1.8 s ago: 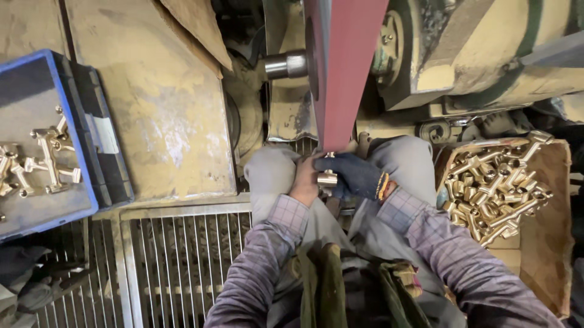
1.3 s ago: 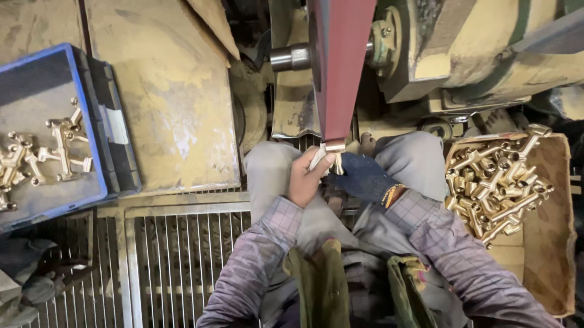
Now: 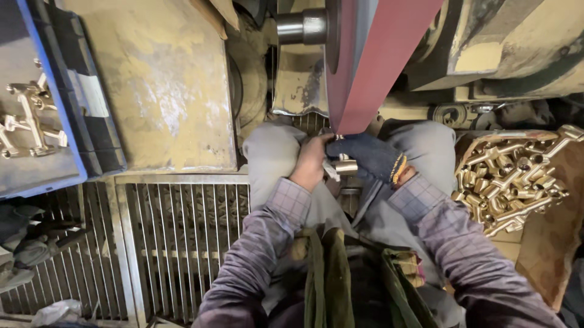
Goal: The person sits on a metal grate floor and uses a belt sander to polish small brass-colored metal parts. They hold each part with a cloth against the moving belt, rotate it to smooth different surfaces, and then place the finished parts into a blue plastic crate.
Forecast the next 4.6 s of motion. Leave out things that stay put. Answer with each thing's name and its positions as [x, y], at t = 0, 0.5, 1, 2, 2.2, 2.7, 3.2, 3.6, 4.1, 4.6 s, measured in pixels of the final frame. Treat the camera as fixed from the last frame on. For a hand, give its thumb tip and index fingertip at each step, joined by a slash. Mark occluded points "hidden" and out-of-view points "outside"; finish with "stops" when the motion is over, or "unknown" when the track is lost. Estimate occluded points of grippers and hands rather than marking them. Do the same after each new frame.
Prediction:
long brass pipe fitting: [342, 155] [359, 172] [403, 205] [362, 135] [360, 133] [385, 169] [385, 164] [379, 131] [367, 162] [394, 137]
small whitish cloth: [330, 170] [327, 170] [343, 220] [341, 162] [339, 160] [334, 193] [337, 165] [341, 161] [336, 153] [341, 177]
left hand: [330, 135]/[339, 134] [337, 172]/[342, 158] [356, 220]/[359, 207] [346, 134]/[359, 139] [342, 137]/[354, 139] [334, 175]/[347, 177] [336, 144]/[350, 147] [342, 140]/[350, 140] [342, 131]/[355, 133] [342, 156]/[357, 153]
right hand: [338, 151]/[335, 158] [345, 191]/[343, 170] [416, 220]/[421, 171] [371, 79]/[361, 95] [361, 97]/[353, 111] [399, 160]/[384, 157] [391, 152]/[378, 149] [370, 123]/[378, 105] [377, 160]/[360, 156] [399, 121]/[393, 132]

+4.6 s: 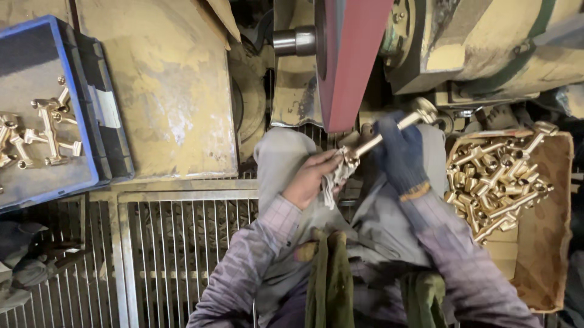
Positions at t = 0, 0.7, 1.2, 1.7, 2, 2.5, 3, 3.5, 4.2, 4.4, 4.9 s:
long brass pipe fitting: [382, 137] [373, 129] [391, 198] [366, 111] [353, 139] [369, 153] [381, 170] [368, 125] [377, 192] [394, 179] [366, 113]
small whitish cloth: [336, 178] [336, 170] [334, 203] [334, 162] [335, 163] [323, 182] [331, 175] [337, 164] [327, 188] [336, 198] [339, 164]
left hand: [336, 157]/[349, 155] [335, 151]/[347, 145] [338, 191]/[350, 187] [338, 144]/[353, 142] [335, 144]/[347, 144] [320, 160]/[333, 166] [332, 155]/[346, 155] [339, 144]/[347, 144] [330, 166]/[343, 166] [337, 180]/[351, 174] [336, 144]/[347, 140]
right hand: [385, 121]/[381, 132] [375, 112]/[370, 123] [403, 179]/[391, 181] [368, 85]/[362, 104] [359, 94]/[353, 108] [376, 150]/[364, 156] [382, 164]/[377, 158] [362, 122]/[363, 107] [383, 199]/[370, 182] [383, 173]/[393, 166] [368, 88]/[363, 107]

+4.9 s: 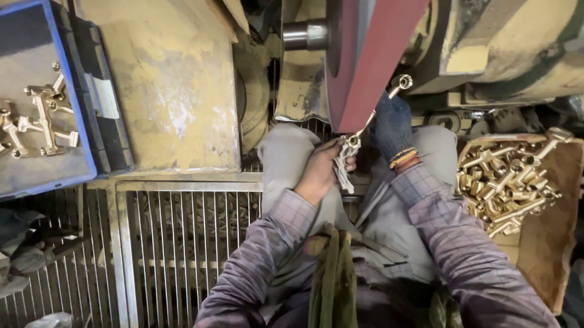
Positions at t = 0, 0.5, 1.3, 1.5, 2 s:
long brass pipe fitting: [375, 111] [387, 144] [359, 207] [357, 187] [345, 163]
small whitish cloth: [345, 163] [342, 174] [334, 187] [339, 173] [331, 145]
left hand: [343, 142]/[354, 138] [343, 168]/[350, 158] [345, 189]/[347, 172] [354, 172]/[356, 161] [340, 141]/[343, 146]
right hand: [380, 86]/[373, 106] [395, 133]/[385, 138] [346, 218]/[351, 194] [343, 196]/[346, 175] [334, 176]/[334, 176]

